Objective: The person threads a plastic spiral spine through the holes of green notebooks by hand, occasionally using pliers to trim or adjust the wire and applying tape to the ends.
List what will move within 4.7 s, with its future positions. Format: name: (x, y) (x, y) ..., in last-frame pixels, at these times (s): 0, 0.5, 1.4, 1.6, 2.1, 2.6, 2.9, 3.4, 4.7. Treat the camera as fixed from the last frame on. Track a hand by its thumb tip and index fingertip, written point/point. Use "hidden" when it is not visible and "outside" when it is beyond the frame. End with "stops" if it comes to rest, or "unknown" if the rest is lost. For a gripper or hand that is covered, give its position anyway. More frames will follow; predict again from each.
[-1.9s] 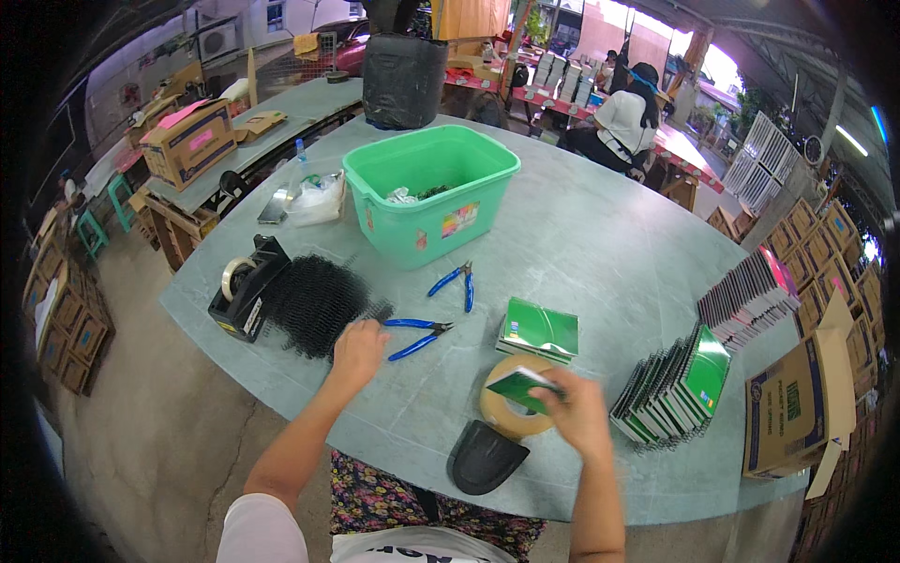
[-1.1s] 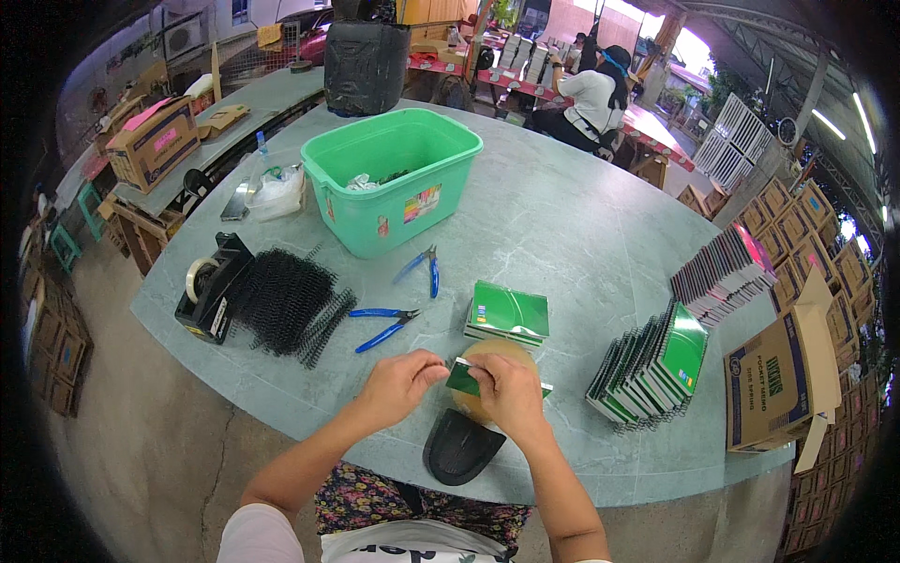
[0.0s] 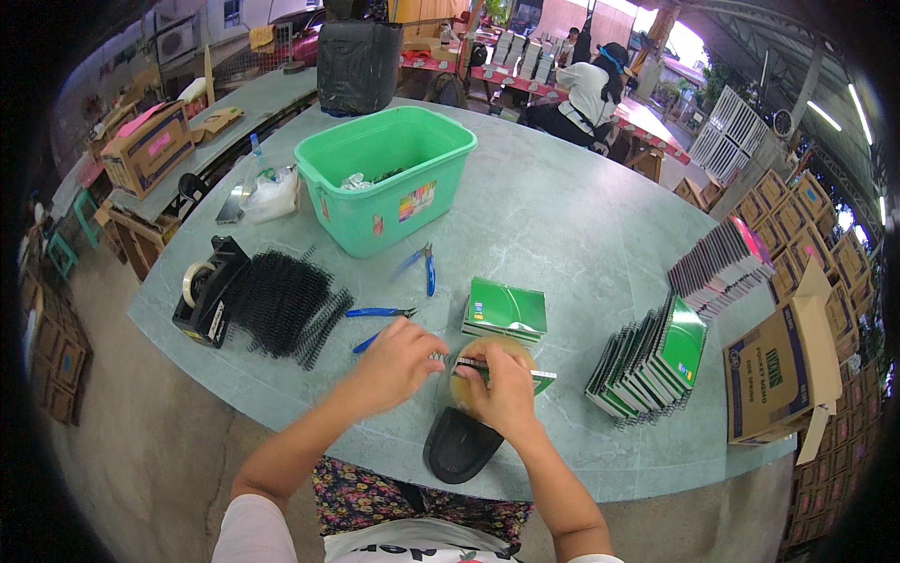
black rubber pad: (461, 445) (440, 346) (480, 414) (495, 381) (448, 467) stops
green notebook: (495, 376) (497, 378) (485, 377) (506, 388) (482, 372) (485, 377) (471, 372) (531, 391) (686, 335)
black spiral coil: (442, 358) (447, 354) (455, 349) (451, 357) (478, 359) (479, 366) (473, 362) (538, 387) hidden
left hand: (447, 374)/(442, 353) (439, 378)/(439, 330) (468, 394)/(496, 375) (474, 387)/(502, 366) (460, 444)/(463, 425) (510, 396)/(521, 376) (530, 403)/(536, 390) (529, 400)/(533, 367) (474, 331)/(480, 312)
right hand: (465, 371)/(471, 358) (515, 378)/(516, 364) (505, 393)/(504, 378) (503, 397)/(501, 379) (502, 387)/(500, 372) (507, 394)/(504, 383) (512, 396)/(506, 392) (552, 400)/(552, 384) (566, 431)/(565, 417)

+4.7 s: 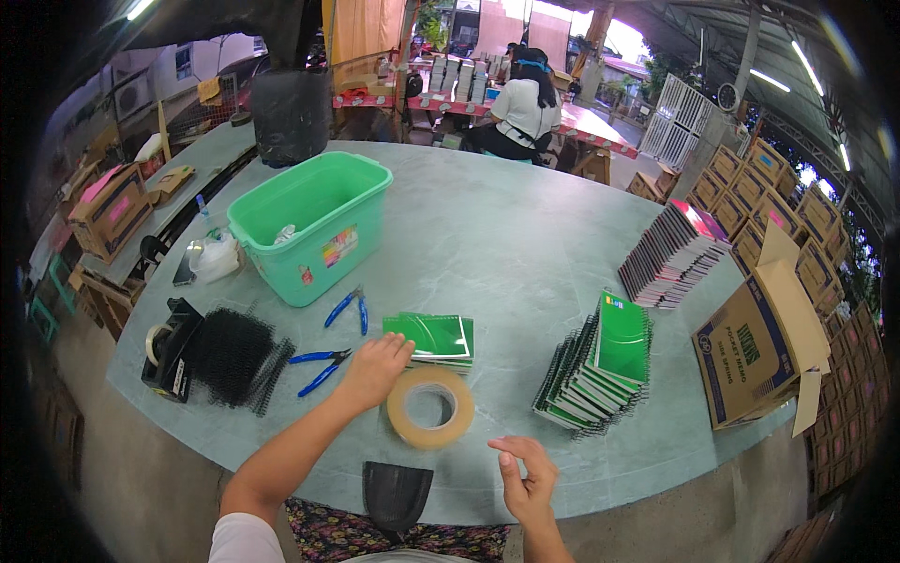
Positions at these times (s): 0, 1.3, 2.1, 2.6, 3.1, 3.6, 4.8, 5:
green notebook: (426, 335) (435, 402) (426, 404) (436, 407) (440, 400) (439, 400) (432, 406) (440, 406)
black spiral coil: hidden hidden (355, 405) (360, 400) (336, 401) (350, 428) (368, 391) (368, 395)
left hand: (409, 364)/(412, 345) (221, 322)/(210, 321) (371, 412)/(373, 397) (383, 402)/(383, 393) (387, 393)/(383, 384) (379, 384)/(384, 389) (378, 402)/(379, 387) (377, 404)/(378, 391)
right hand: (505, 454)/(503, 440) (447, 407)/(446, 393) (407, 400)/(408, 390) (392, 403)/(405, 394) (404, 398)/(406, 385) (401, 395)/(404, 385) (417, 409)/(420, 396) (395, 408)/(405, 398)

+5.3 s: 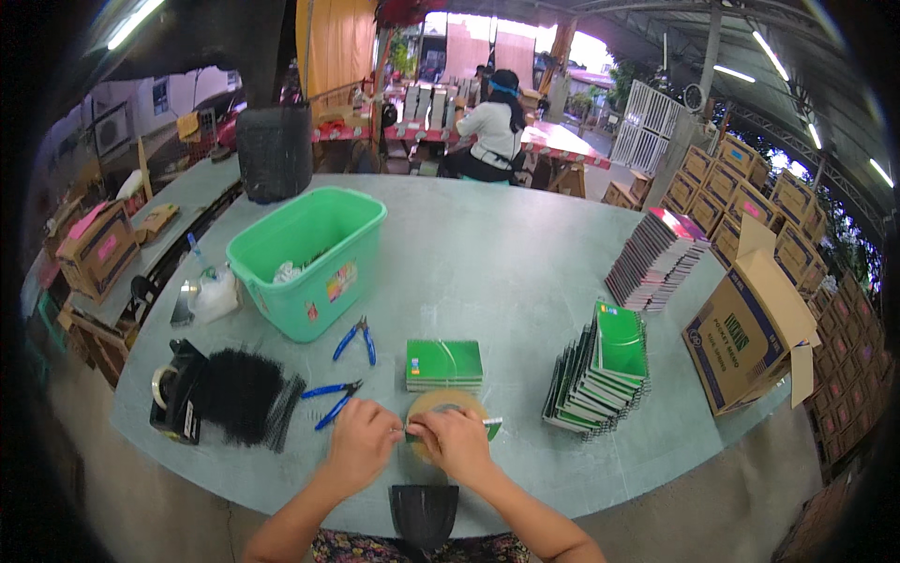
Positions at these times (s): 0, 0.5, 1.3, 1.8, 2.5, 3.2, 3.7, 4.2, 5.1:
black rubber pad: (423, 514) (386, 430) (430, 461) (447, 497) (433, 492) (435, 503) (413, 418) (401, 485) (401, 485)
black spiral coil: (391, 431) (393, 428) (395, 424) (406, 415) (409, 421) (406, 416) (436, 422) (422, 415) (416, 417)
left hand: (411, 447)/(400, 432) (395, 448)/(386, 416) (404, 447)/(421, 426) (439, 491)/(443, 469) (435, 432)/(427, 416) (431, 501)/(413, 477) (412, 444)/(420, 414) (428, 433)/(430, 413) (430, 430)/(431, 413)
right hand: (414, 433)/(421, 422) (476, 428)/(485, 408) (457, 436)/(455, 419) (459, 436)/(455, 417) (458, 437)/(454, 421) (454, 437)/(453, 422) (457, 435)/(455, 423) (463, 432)/(455, 413) (450, 429)/(446, 415)

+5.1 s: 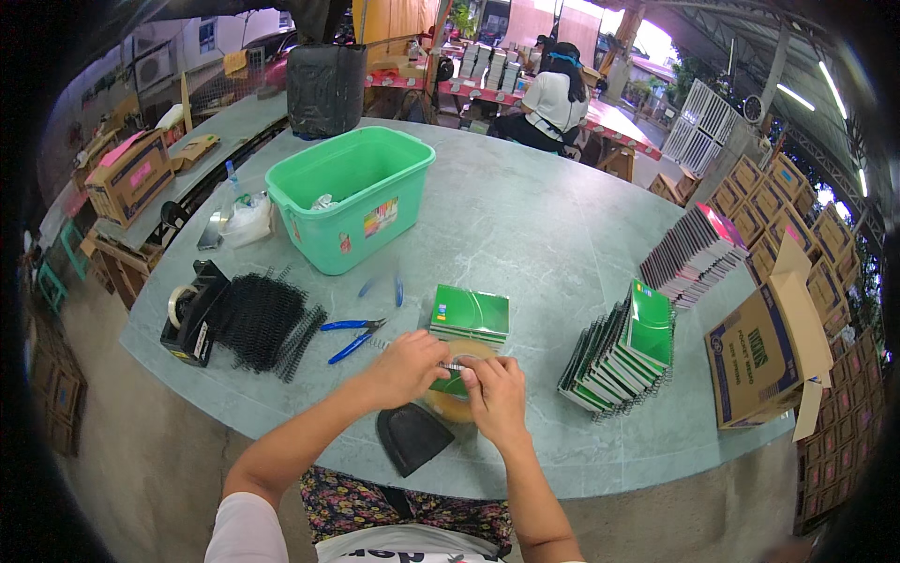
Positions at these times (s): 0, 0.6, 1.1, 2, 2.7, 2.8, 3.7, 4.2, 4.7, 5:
black rubber pad: (412, 438) (419, 440) (425, 425) (430, 451) stops
green notebook: (453, 379) (448, 379) (449, 376) (459, 376) (478, 386) (473, 388) (473, 382) (472, 384) (475, 389) (474, 394)
black spiral coil: (433, 362) (411, 361) (423, 361) (426, 361) (453, 378) (430, 380) (445, 368) (441, 371) (455, 374) (460, 378)
left hand: (445, 378)/(449, 361) (421, 428)/(408, 407) (433, 410)/(442, 392) (457, 415)/(456, 400) (464, 386)/(461, 376) (460, 389)/(455, 381) (462, 391)/(457, 372) (463, 388)/(456, 370) (464, 391)/(460, 371) (467, 393)/(465, 372)
right hand: (465, 380)/(464, 365) (460, 376)/(465, 366) (477, 388)/(479, 373) (468, 389)/(471, 370) (475, 390)/(476, 377) (473, 390)/(474, 378) (475, 390)/(477, 377) (480, 388)/(477, 374) (487, 390)/(484, 378) (492, 390)/(491, 378)

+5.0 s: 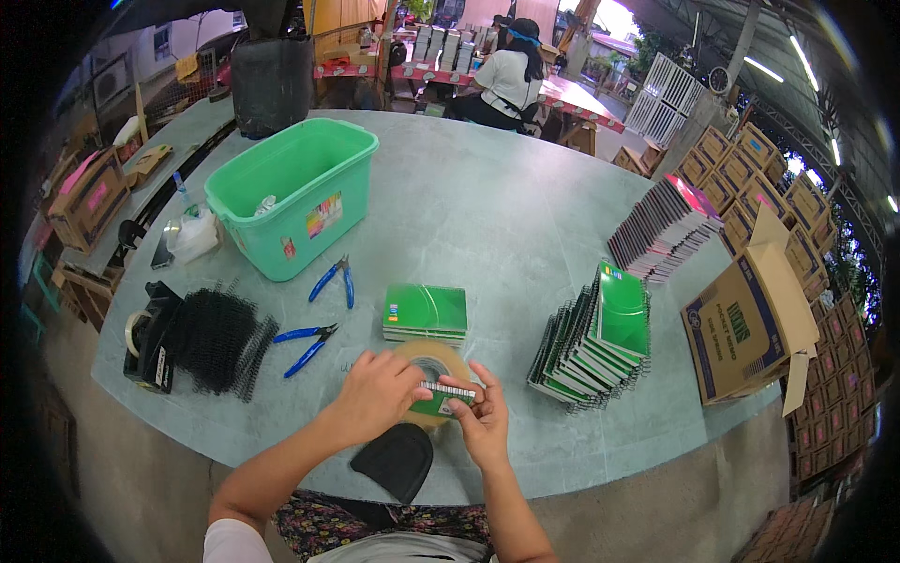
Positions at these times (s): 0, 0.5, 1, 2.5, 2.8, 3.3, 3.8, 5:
green notebook: (435, 400) (413, 390) (408, 384) (633, 316) stops
green notebook: (425, 308) (425, 308) (425, 308) (449, 358) (408, 384) (396, 380) (423, 381) (420, 384)
black spiral coil: hidden hidden hidden hidden hidden hidden (322, 389) (359, 370)
left hand: (427, 401)/(423, 377) (459, 409)/(460, 386) (465, 412)/(465, 399) (413, 390)/(418, 376) (269, 352)/(259, 351) (263, 357)/(256, 346) (362, 382)/(364, 363) (360, 381)/(357, 366)
right hand: (454, 394)/(452, 381) (451, 403)/(450, 392) (455, 403)/(453, 391) (473, 350)/(471, 338) (427, 382)/(428, 367) (399, 379)/(401, 366) (390, 380)/(395, 365) (376, 375)/(371, 354)

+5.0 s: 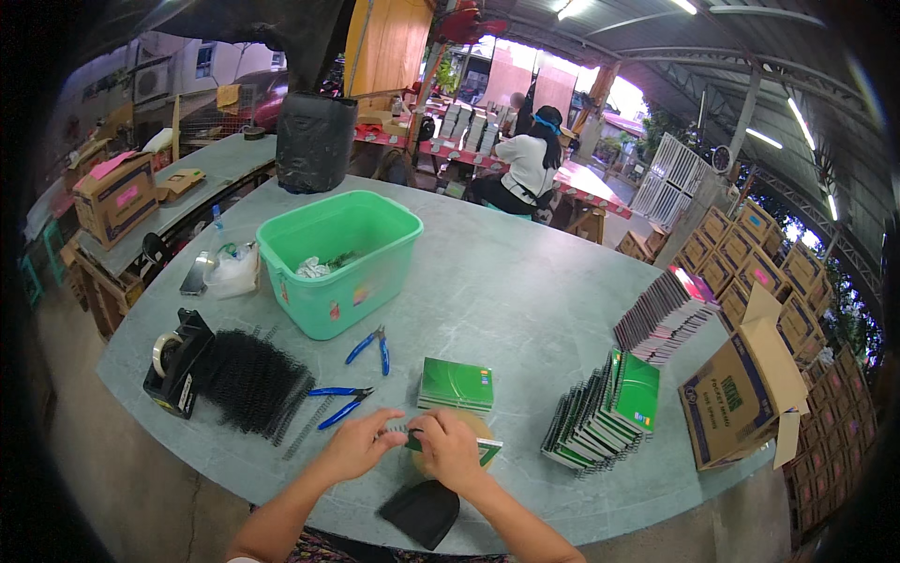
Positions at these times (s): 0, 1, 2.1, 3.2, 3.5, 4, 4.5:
black rubber pad: (422, 512) (393, 443) (432, 501) (428, 511) (424, 478) (427, 475) (425, 517)
green notebook: (456, 445) (457, 446) (447, 442) (440, 449) (446, 449) (444, 446) (435, 448)
black spiral coil: (395, 429) (419, 427) (402, 419) (395, 432) (397, 431) (416, 430) (408, 433)
left hand: (396, 440)/(393, 426) (404, 452)/(404, 426) (438, 486)/(435, 472) (436, 500)/(432, 484) (411, 478)/(422, 453) (417, 457)/(429, 440) (429, 493)/(427, 479)
right hand: (415, 435)/(413, 417) (472, 453)/(469, 433) (464, 452)/(463, 438) (460, 460)/(456, 444) stops

